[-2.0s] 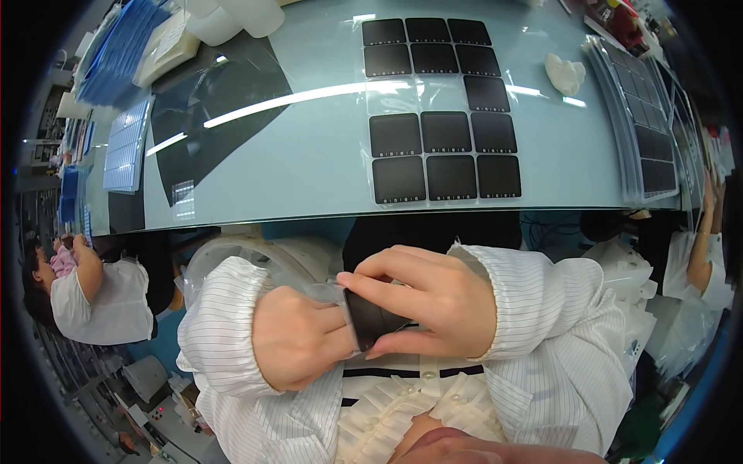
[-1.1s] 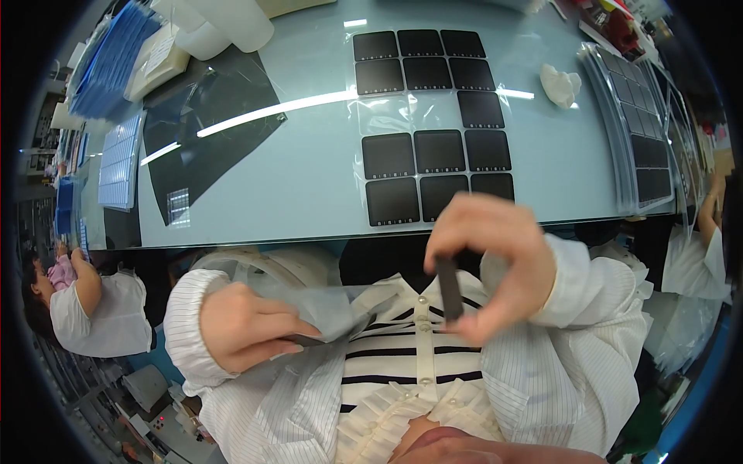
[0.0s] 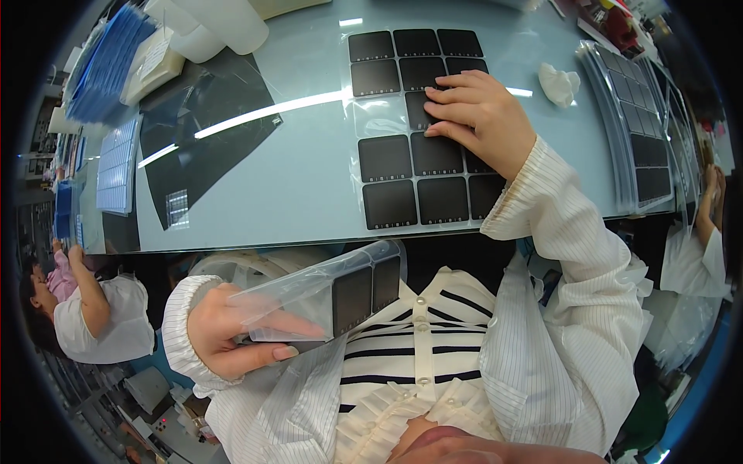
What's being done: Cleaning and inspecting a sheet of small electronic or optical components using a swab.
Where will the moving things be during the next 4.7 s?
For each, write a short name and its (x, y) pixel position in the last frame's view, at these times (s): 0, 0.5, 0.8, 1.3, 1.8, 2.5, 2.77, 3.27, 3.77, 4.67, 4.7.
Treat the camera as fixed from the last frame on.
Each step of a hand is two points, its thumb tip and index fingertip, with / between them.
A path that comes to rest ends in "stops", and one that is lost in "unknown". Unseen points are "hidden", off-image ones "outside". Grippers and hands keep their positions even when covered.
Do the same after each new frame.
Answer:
small dark rectangular panel: (351, 299) (360, 319) (359, 339) (383, 352) (408, 332) (446, 247) (461, 157) (383, 119) (369, 115) (380, 114) (380, 114)
partly filled clear sheet of dark panels: (319, 302) (314, 321) (321, 344) (316, 343) (306, 300) (279, 255) (215, 161) (217, 122) stops
left hand: (285, 349)/(313, 330) (296, 360)/(330, 346) (297, 369)/(335, 365) (283, 349)/(330, 338) (274, 317)/(300, 294) (229, 288)/(235, 224) (152, 167)/(113, 109) (203, 172)/(188, 136) (356, 193)/(355, 152) stops
right hand: (437, 128)/(434, 106) (389, 339)/(357, 275) (378, 362)/(339, 308) (407, 375)/(367, 326) (430, 366)/(380, 305) (424, 305)/(420, 200) (456, 189)/(465, 111) (403, 142)/(399, 115) (391, 136)/(389, 111) (559, 79)/(562, 50) (560, 81)/(564, 56)

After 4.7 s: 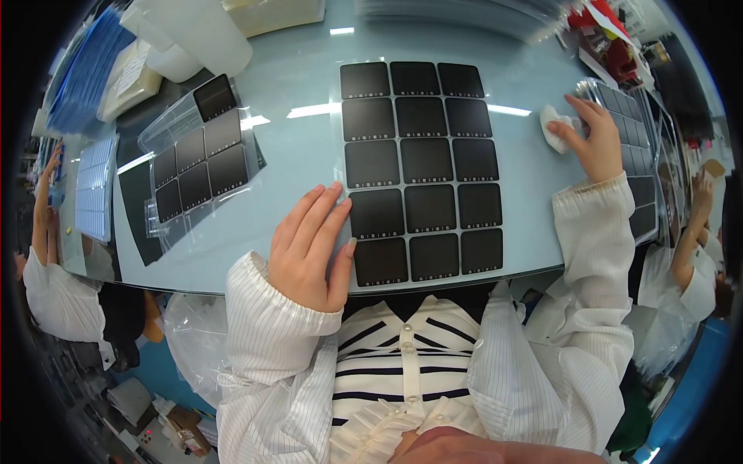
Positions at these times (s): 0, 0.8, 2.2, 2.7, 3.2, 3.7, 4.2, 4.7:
crumpled white cleaning swab: (558, 129) (382, 146) (432, 125) (470, 137) (412, 272) (466, 148) (347, 248) (403, 237)
left hand: (340, 244)/(343, 205) (334, 240)/(340, 205) (320, 250)/(323, 244) (316, 241)/(319, 236) (312, 238)/(315, 233) (298, 239)/(301, 229) (300, 244)/(302, 237) (307, 246)/(310, 241)
right hand: (559, 123)/(566, 96) (403, 156)/(392, 138) (430, 150)/(443, 129) (455, 156)/(471, 142) (426, 258)/(437, 239) (443, 163)/(457, 148) (363, 234)/(371, 214) (418, 233)/(428, 218)

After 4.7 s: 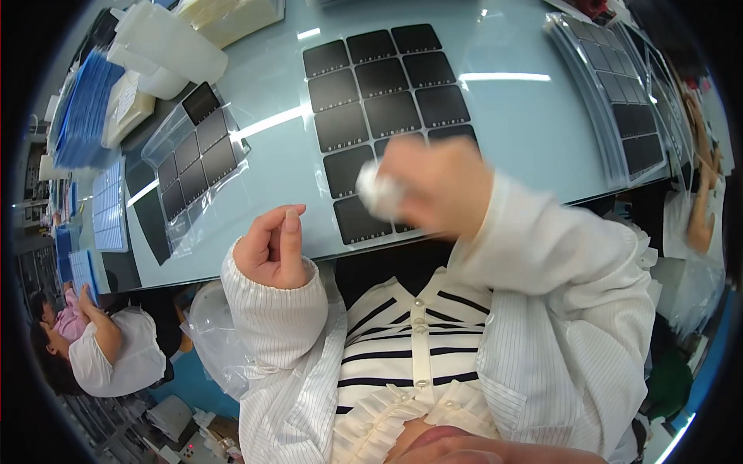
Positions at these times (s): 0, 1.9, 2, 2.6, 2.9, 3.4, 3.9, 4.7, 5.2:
small dark rectangular panel: (391, 114) (391, 114) (391, 114) (391, 114) (391, 114) (391, 114) (391, 114) (398, 103) (620, 86)
small dark rectangular panel: (341, 126) (341, 126) (341, 126) (341, 126) (341, 126) (341, 126) (341, 126) (350, 124) (587, 103)
clear sheet of fifteen dark panels: (391, 121) (391, 121) (391, 121) (391, 121) (391, 121) (391, 121) (391, 121) (401, 110) (618, 91)
crumpled white cleaning swab: (378, 189) (338, 114) (327, 144) (320, 41) (352, 46) (510, 56) stops
left hand: (290, 212)/(294, 209) (329, 234)/(339, 227) (329, 236)/(339, 228) (342, 246)/(343, 235) (338, 243)/(340, 230) (322, 222)/(327, 212) (312, 205)/(318, 172) (314, 205)/(316, 178) (315, 203)/(318, 180)
right hand: (398, 187)/(404, 170) (360, 118)/(359, 100) (349, 158)/(343, 140) (321, 45)/(326, 33) (355, 53)/(362, 38) (524, 68)/(534, 37) (530, 195)/(512, 158) (477, 197)/(477, 164) (675, 178)/(679, 174)

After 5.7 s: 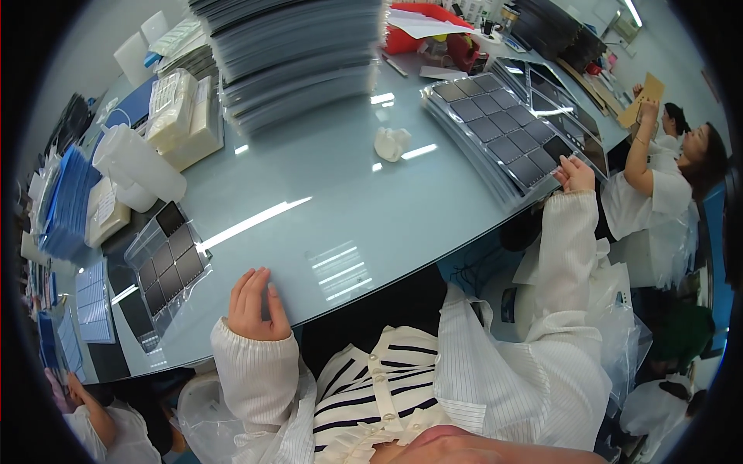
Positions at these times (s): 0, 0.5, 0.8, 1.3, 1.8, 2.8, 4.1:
clear sheet of fifteen dark panels: (505, 125) (485, 128) stops
clear sheet of black-bordered panels: hidden hidden hidden outside outside (317, 285) (352, 287)
left hand: (265, 291)/(265, 275) (267, 291)/(266, 275) (269, 291)/(267, 276) (274, 288)/(272, 275) (275, 285)/(273, 275) (245, 317)/(264, 300) (272, 329)/(281, 327)
right hand: (560, 154)/(563, 157) (557, 112)/(573, 104) outside outside outside (384, 238)/(375, 235) (427, 238)/(439, 247)

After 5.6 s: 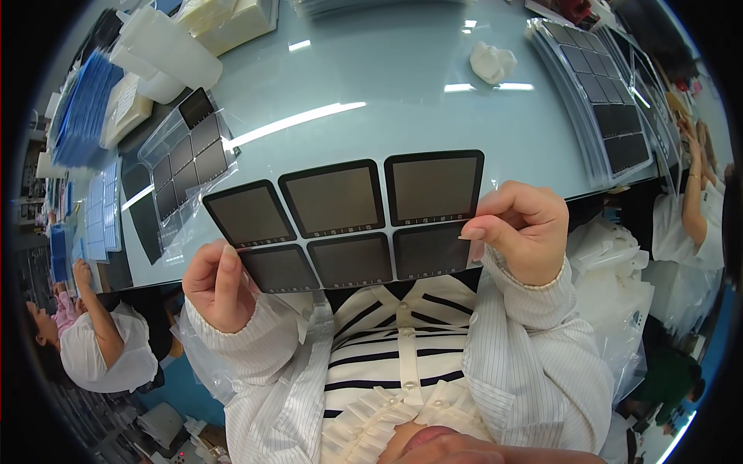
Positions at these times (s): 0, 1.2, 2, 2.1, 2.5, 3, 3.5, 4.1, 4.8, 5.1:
clear sheet of black-bordered panels: (345, 234) (332, 191) (345, 193) (344, 196) (320, 216) (339, 195) (371, 133) (383, 128) (321, 147) (319, 130)
left hand: (225, 256)/(239, 252) (244, 252)/(253, 271) (270, 263)/(273, 285) (271, 269)/(272, 288) (251, 286)/(260, 294) (271, 272)/(268, 286) (282, 239)/(293, 241) (281, 231)/(293, 257) (225, 238)/(251, 246) (216, 248)/(248, 245)
right hand: (466, 220)/(479, 225) (476, 145)/(474, 145) (471, 129)/(464, 122) (469, 131)/(463, 124) (462, 140)/(455, 131) (460, 123)/(456, 119) (495, 77)/(491, 69) (522, 49)/(508, 34) (467, 43)/(451, 30) outside

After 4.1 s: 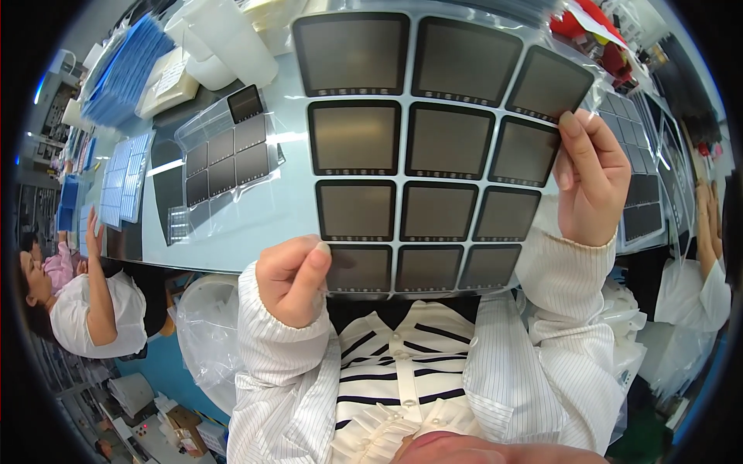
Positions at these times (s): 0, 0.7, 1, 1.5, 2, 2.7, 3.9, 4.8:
clear sheet of black-bordered panels: (441, 176) (381, 181) (389, 170) (412, 153) (463, 149) (461, 127) (342, 157) (402, 178)
small dark rectangular panel: hidden hidden (334, 289) (344, 283) (376, 279) (357, 245) (252, 356) (308, 307)
left hand: (323, 250)/(326, 275) (260, 243)/(283, 255) (253, 252)/(283, 255) (284, 253)/(298, 269) (332, 276)/(349, 260) (304, 254)/(308, 205) (264, 349)/(287, 341) (291, 304)/(284, 273)
right hand: (573, 125)/(564, 107) (532, 115)/(519, 98) (547, 48)/(532, 47) (577, 30)/(564, 31) (606, 41)/(598, 50) outside/(592, 1) (429, 66)/(418, 67) (494, 93)/(487, 97)

